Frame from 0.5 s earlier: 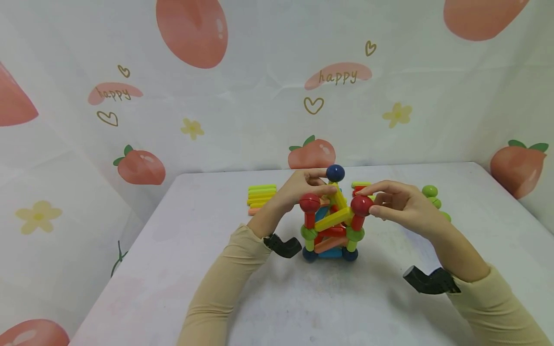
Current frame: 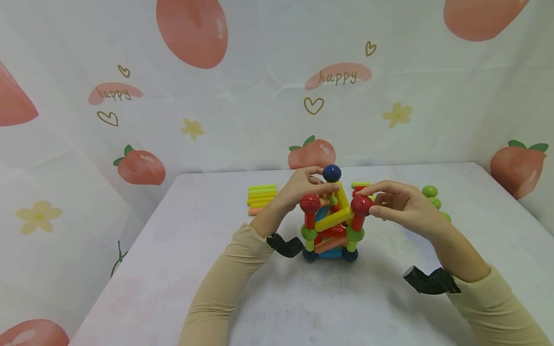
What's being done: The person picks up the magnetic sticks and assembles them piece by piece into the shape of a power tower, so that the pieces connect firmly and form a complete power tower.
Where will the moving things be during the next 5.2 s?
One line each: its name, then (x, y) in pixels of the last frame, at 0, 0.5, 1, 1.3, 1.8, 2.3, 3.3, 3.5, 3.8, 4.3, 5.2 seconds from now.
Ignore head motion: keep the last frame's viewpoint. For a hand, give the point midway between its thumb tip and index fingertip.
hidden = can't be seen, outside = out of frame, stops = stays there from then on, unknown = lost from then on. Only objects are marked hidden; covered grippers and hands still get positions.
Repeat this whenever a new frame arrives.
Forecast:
magnetic stick and ball tower: (332, 223) (331, 224) (332, 223) (332, 223) (328, 222) (314, 222) (314, 221) (318, 220) stops
lime green magnetic stick: hidden hidden hidden hidden (365, 199) (365, 199) (362, 183) (356, 160) (338, 157) (323, 171) (323, 182)
left hand: (332, 184) (319, 181) (305, 210) (305, 227) (303, 230) (289, 222) (291, 218) (295, 217) (298, 214) (299, 202) (303, 201)
right hand: (366, 206) (365, 205) (365, 204) (365, 205) (368, 197) (366, 193) (362, 183) (358, 164) (341, 161) (325, 172) (324, 183)

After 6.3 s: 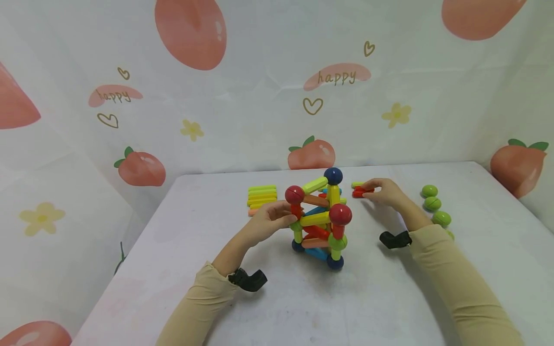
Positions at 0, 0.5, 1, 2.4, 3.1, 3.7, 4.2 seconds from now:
magnetic stick and ball tower: (318, 222) (318, 222) (318, 223) (318, 222) (313, 221) (296, 221) (295, 221)
lime green magnetic stick: (315, 185) (314, 186) (315, 186) (313, 186) (302, 186) (287, 185) (287, 185)
red magnetic stick: (361, 195) (363, 195) (356, 184) (336, 194) (326, 188) (309, 190) (309, 190)
left hand: (296, 215) (296, 218) (296, 218) (296, 219) (289, 221) (274, 219) (273, 218)
right hand: (363, 192) (362, 196) (360, 185) (335, 207) (338, 201) (333, 209) (336, 206)

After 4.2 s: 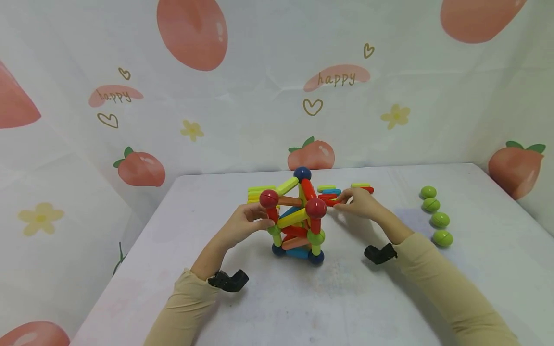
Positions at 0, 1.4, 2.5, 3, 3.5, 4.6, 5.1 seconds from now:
red magnetic stick: (331, 203) (291, 200) stops
lime green magnetic stick: (333, 202) (333, 202) (333, 202) (335, 202) (337, 202) (311, 156) (300, 157)
left hand: (273, 219) (271, 210) (271, 208) (272, 208) (271, 208) (263, 197) (263, 196)
right hand: (335, 207) (297, 207) (325, 181) (338, 201) (341, 202) (314, 149) (299, 149)

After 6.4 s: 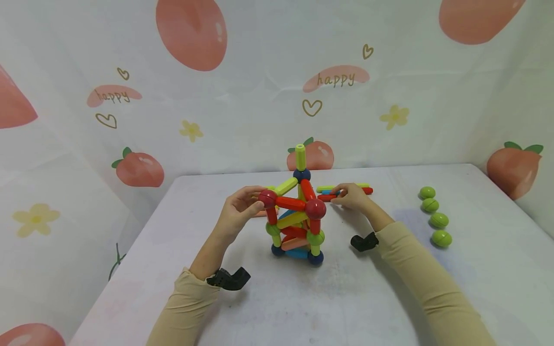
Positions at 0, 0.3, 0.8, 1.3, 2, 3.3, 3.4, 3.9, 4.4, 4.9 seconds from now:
red magnetic stick: (327, 197) (327, 198) (329, 177) (332, 157) (295, 170) (266, 182) stops
right hand: (331, 199) (332, 202) (334, 176) (338, 151) (298, 164) (290, 167) (304, 162) (335, 177) (337, 191) (335, 194)

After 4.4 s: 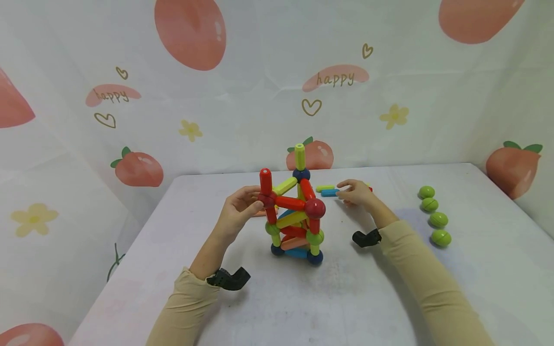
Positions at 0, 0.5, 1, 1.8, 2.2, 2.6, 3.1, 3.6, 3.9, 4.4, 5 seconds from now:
magnetic stick and ball tower: (293, 221) (293, 221) (294, 222) (293, 221) (293, 221) (293, 221) (297, 221) (314, 218) (322, 216) stops
lime green magnetic stick: (285, 185) (285, 186) (285, 185) (285, 186) (285, 186) (285, 186) (289, 185) (304, 183) (313, 181) stops
red magnetic stick: (307, 189) (307, 190) (308, 190) (307, 189) (307, 190) (306, 189) (309, 188) (326, 185) (334, 183) stops
red magnetic stick: (290, 203) (290, 203) (290, 202) (290, 203) (289, 203) (290, 203) (295, 203) (313, 200) (321, 198) stops
lime green magnetic stick: (299, 158) (300, 157) (300, 156) (299, 157) (299, 157) (299, 157) (303, 156) (316, 153) (323, 152) stops
red magnetic stick: (266, 182) (266, 182) (266, 181) (265, 182) (265, 182) (265, 182) (270, 181) (289, 179) (299, 179) stops
blue magnetic stick: (330, 193) (331, 192) (333, 193) (333, 170) (327, 177) (318, 190) (320, 189) (340, 184) (351, 181) stops
left hand: (261, 197) (261, 196) (262, 196) (261, 196) (261, 196) (261, 197) (265, 197) (284, 196) (290, 195) stops
right hand: (336, 191) (335, 194) (339, 193) (337, 165) (327, 169) (317, 184) (319, 184) (359, 170) (394, 172) (435, 208) (440, 237)

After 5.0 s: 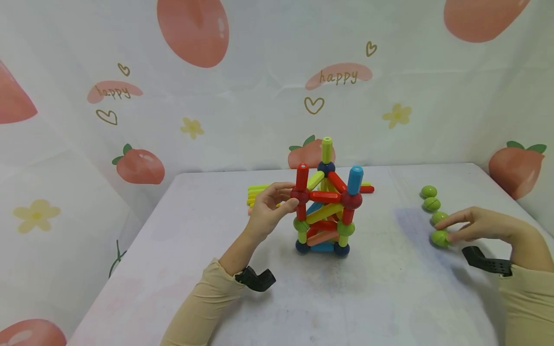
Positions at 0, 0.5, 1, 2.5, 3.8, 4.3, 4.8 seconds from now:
green magnetic ball: (441, 238) (433, 233) (398, 182) (330, 131) stops
right hand: (443, 237) (434, 232) (401, 181) (331, 128) (433, 192) (438, 218) (430, 211)

